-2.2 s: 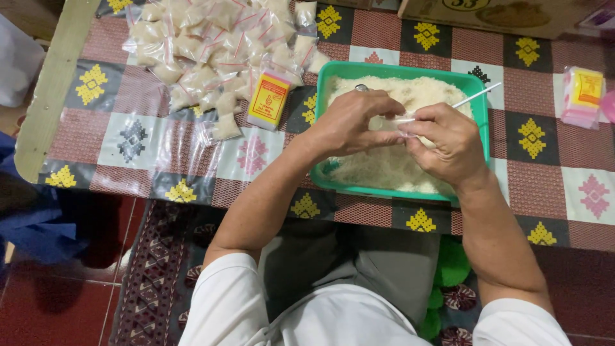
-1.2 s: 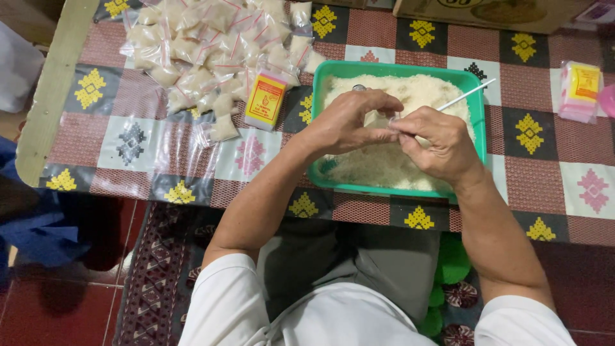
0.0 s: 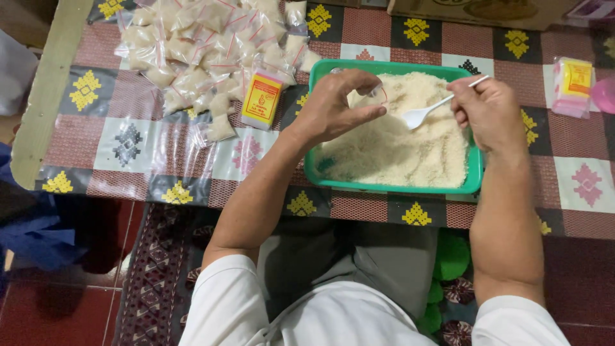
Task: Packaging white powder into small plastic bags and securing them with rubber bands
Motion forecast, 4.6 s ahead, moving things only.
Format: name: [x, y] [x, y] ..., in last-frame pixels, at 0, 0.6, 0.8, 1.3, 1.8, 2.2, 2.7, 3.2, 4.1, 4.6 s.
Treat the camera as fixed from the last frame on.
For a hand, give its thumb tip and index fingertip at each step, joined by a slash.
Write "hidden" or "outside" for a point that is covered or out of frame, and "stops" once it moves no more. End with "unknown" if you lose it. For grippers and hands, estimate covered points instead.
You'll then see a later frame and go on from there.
white plastic spoon: [445, 101] [441, 100] [458, 93] [443, 96] [430, 98] [451, 95] [429, 108] [461, 90] [417, 110] [444, 105]
small clear zip bag: [370, 97] [370, 104] [371, 106] [382, 113] [381, 113] [377, 111] [374, 108] [377, 112] [377, 113] [378, 105]
left hand: [385, 110]/[379, 87] [387, 119]/[380, 97] [386, 121]/[381, 97] [393, 126]/[385, 103] [389, 127]/[387, 98] [386, 123]/[386, 95] [389, 121]/[385, 94] [389, 126]/[384, 100] [389, 127]/[386, 102] [386, 118]/[387, 94]
right hand: [455, 88]/[449, 91] [448, 89]/[441, 95] [469, 79]/[463, 88] [453, 83]/[446, 93] [436, 90]/[428, 94] [475, 84]/[457, 93] [435, 102]/[426, 107] [479, 74]/[469, 83] [422, 112]/[418, 105] [453, 89]/[443, 93]

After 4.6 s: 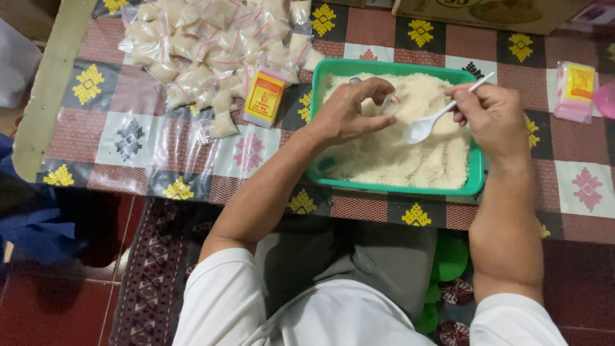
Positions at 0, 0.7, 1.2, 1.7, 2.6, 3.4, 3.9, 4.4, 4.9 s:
white plastic spoon: [448, 108] [439, 106] [426, 113] [426, 112] [436, 109] [434, 110] [455, 97] [458, 96] [464, 93]
small clear zip bag: [382, 106] [386, 108] [390, 114] [393, 115] [401, 109] [407, 112] [406, 119] [408, 118] [412, 115]
left hand: [390, 119]/[391, 96] [392, 121]/[393, 95] [396, 127]/[401, 101] [398, 129]/[402, 103] [398, 124]/[407, 94] [401, 107]/[405, 108] [404, 115]/[406, 116] [402, 113]/[405, 114] [407, 115]/[409, 112]
right hand: [458, 93]/[447, 96] [448, 96]/[439, 100] [408, 121]/[413, 112] [406, 122]/[407, 102] [418, 109]/[416, 106] [422, 107]/[422, 99] [410, 116]/[410, 116] [415, 112]/[415, 114] [424, 108]/[426, 111]

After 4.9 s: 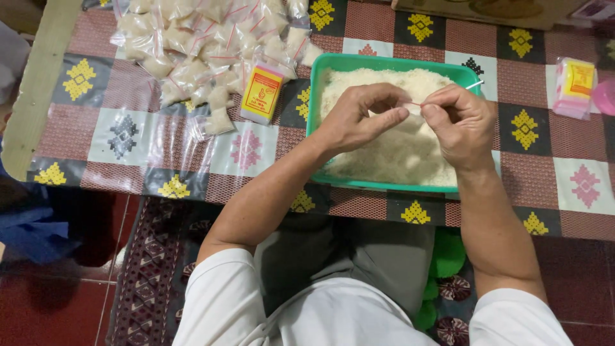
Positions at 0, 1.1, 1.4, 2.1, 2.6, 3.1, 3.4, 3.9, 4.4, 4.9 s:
white plastic spoon: [465, 88] [444, 102] [429, 107] [431, 105] [441, 102] [444, 101] [460, 90] [454, 93] [446, 101] [442, 101]
small clear zip bag: [412, 111] [405, 107] [366, 69] hidden hidden hidden hidden hidden hidden hidden
small clear zip bag: hidden hidden hidden hidden hidden hidden hidden [408, 98] [413, 96] [462, 72]
pack of zip bags with yellow label: [261, 92] [261, 92] [261, 92] [272, 86] [336, 61] [379, 99] [386, 106] [389, 105] [384, 104] [307, 63]
left hand: [407, 112]/[409, 108] [397, 98]/[398, 98] [358, 59]/[362, 60] [284, 84]/[253, 61] [334, 86]/[332, 38] [369, 117]/[384, 78] [377, 118]/[396, 82] [378, 116]/[394, 82] [377, 116]/[389, 80] [312, 75]/[290, 62]
right hand: [423, 104]/[426, 107] [420, 98]/[418, 101] [425, 97]/[430, 76] [425, 94]/[425, 85] [421, 98]/[418, 96] [412, 96]/[405, 93] [401, 102]/[404, 93] [403, 99]/[403, 98] [426, 85]/[425, 89] [471, 75]/[461, 77]

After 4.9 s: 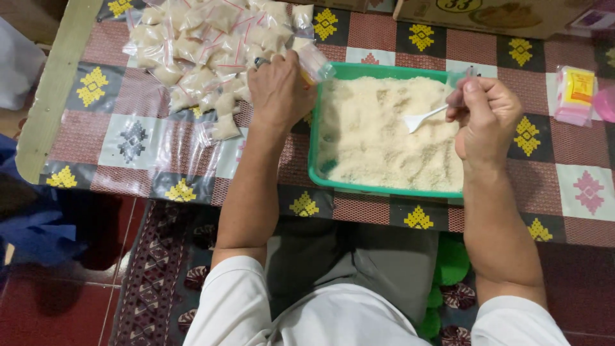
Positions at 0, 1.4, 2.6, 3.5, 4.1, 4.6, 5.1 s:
small clear zip bag: [459, 82] [413, 112] [401, 121] [386, 121] [388, 127] [382, 124] [379, 107]
pack of zip bags with yellow label: [309, 73] [285, 97] stops
left hand: [315, 84]/[293, 72] [409, 119]/[401, 125] [397, 128]/[393, 128] [392, 135]/[386, 109] [399, 141]/[397, 116] [393, 140]/[399, 110] [391, 117]/[391, 92]
right hand: [468, 84]/[459, 87] [425, 103]/[423, 99] [404, 116]/[401, 118] [391, 131]/[391, 131] [396, 134]/[396, 124] [396, 133]/[388, 124] [466, 88]/[461, 92]

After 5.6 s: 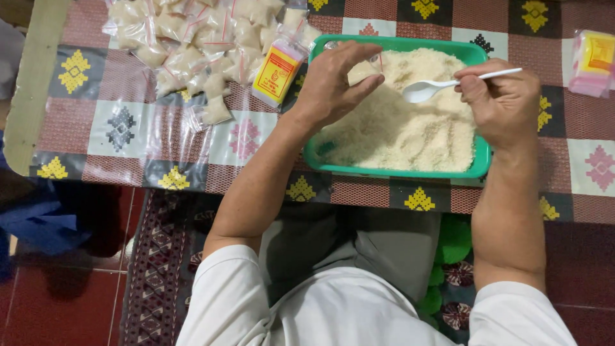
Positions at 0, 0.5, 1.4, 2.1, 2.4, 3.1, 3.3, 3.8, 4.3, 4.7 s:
white plastic spoon: [458, 82] [431, 89] [457, 101] [490, 90] [436, 117] [450, 102] [438, 123] [480, 76] [472, 73] [455, 76]
small clear zip bag: [367, 68] [369, 71] [370, 72] [368, 71] [370, 72] [371, 74] [372, 75] [375, 82] [381, 90] [389, 96]
left hand: [382, 75]/[379, 49] [383, 77]/[379, 51] [386, 79]/[382, 54] [383, 79]/[379, 53] [383, 80]/[381, 53] [384, 84]/[382, 55] [385, 86]/[382, 57] [388, 94]/[385, 67] [392, 103]/[390, 71] [395, 110]/[392, 77]
right hand: [463, 71]/[457, 76] [435, 85]/[433, 92] [463, 92]/[459, 96] [497, 77]/[495, 83] [438, 112]/[432, 113] [453, 95]/[451, 96] [439, 117]/[434, 120] [485, 64]/[479, 71] [483, 56]/[478, 66] [460, 63]/[455, 72]

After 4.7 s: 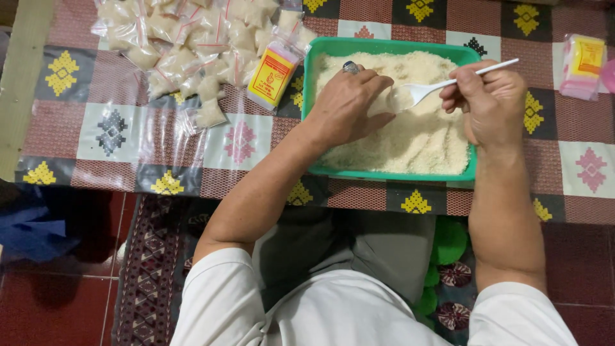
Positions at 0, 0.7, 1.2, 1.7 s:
right hand: [457, 69]/[452, 78] [471, 77]/[460, 86] [470, 63]/[463, 67] [465, 66]/[459, 69]

